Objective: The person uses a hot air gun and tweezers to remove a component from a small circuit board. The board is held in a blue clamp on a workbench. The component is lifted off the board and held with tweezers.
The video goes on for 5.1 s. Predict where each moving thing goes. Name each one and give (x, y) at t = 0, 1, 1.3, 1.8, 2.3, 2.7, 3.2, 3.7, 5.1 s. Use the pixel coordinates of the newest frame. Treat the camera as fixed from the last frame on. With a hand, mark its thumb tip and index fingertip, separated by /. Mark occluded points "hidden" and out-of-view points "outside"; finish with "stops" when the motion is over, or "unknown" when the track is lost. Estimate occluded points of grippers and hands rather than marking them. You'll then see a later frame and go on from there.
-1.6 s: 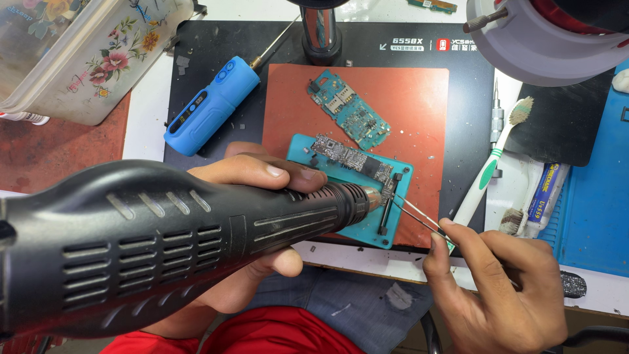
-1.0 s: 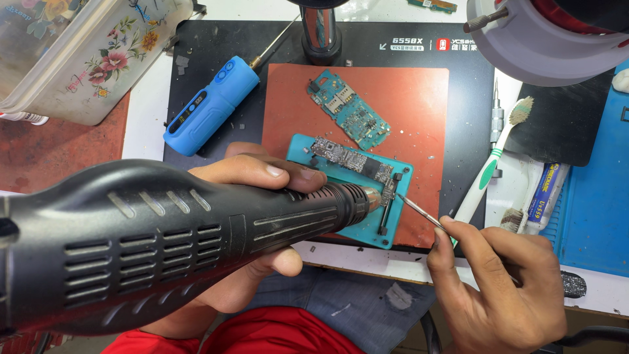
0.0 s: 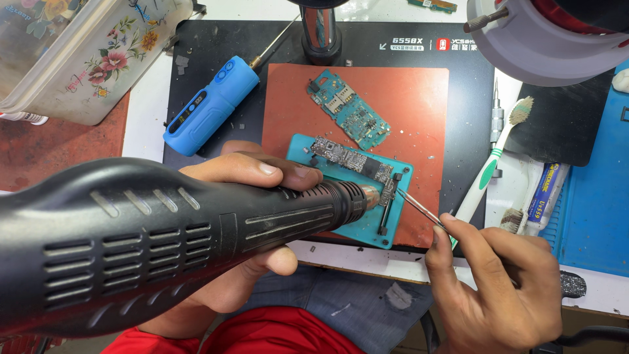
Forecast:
black hot air gun: (172, 233) (173, 208) (165, 212) (158, 207) (142, 198) (141, 191) (135, 182) (128, 153) (119, 149)
curved metal tweezers: (439, 223) (440, 219) (433, 220) (436, 239) (450, 238) (438, 215) (438, 207) (440, 218) (481, 273)
left hand: (300, 263)/(281, 173) (300, 237)/(271, 148) (293, 242)/(263, 156) (280, 238)/(257, 150) (224, 233)/(192, 145) (226, 244)/(181, 135) (212, 226)/(176, 134) (194, 195)/(167, 115) (177, 191)/(159, 116)
right hand: (433, 229)/(453, 220) (430, 223)/(448, 215) (425, 221)/(442, 213) (425, 237)/(446, 233) (418, 228)/(457, 215) (419, 214)/(446, 204) (417, 203)/(438, 190) (419, 204)/(441, 191) (464, 277)/(500, 270)

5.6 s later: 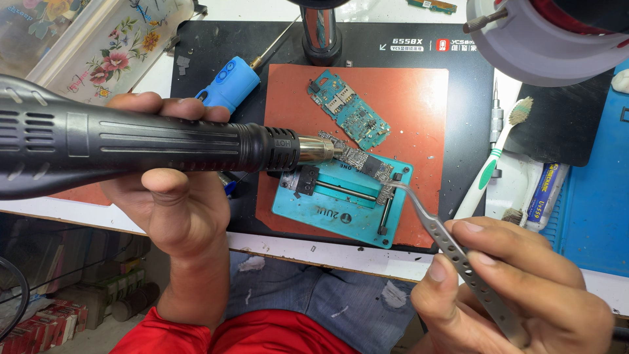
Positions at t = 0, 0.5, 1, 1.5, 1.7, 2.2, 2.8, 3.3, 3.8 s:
black hot air gun: (110, 138) (115, 139) (118, 147) (124, 148) (119, 148) (113, 146) (105, 143) stops
curved metal tweezers: (459, 258) (425, 240) (413, 229) (389, 207) (374, 173) hidden hidden hidden hidden
narrow dark circuit board: (359, 159) (359, 159) (359, 159) (356, 158) (355, 157) (330, 138) (323, 129) (338, 133) (352, 134)
left hand: (166, 181)/(152, 110) (166, 186)/(162, 114) (175, 189)/(163, 113) (179, 189)/(171, 113) (173, 190)/(166, 115) (162, 191)/(161, 120) (153, 191)/(154, 120) stops
right hand: (425, 254)/(492, 257) (389, 248)/(427, 224) (403, 209)/(418, 201) (389, 200)/(398, 193) (383, 213)/(388, 208) (386, 197)/(371, 163) (387, 182)/(374, 159) (383, 192)/(379, 168) (394, 196)/(390, 167)

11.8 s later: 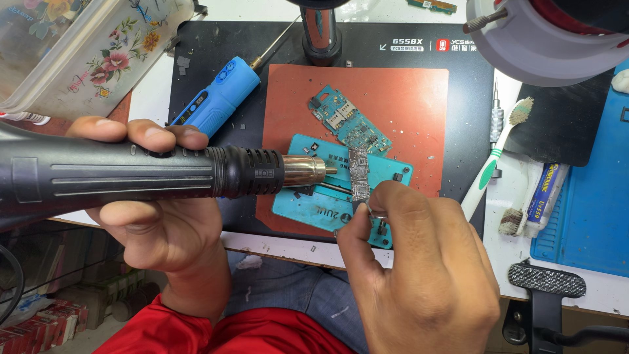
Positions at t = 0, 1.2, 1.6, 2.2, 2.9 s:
black hot air gun: hidden (112, 200) (136, 211) (151, 215) (156, 221)
right hand: (364, 215)/(382, 190) (365, 219)/(378, 197) (362, 223)/(372, 203) (359, 221)/(371, 204) (362, 218)/(377, 207)

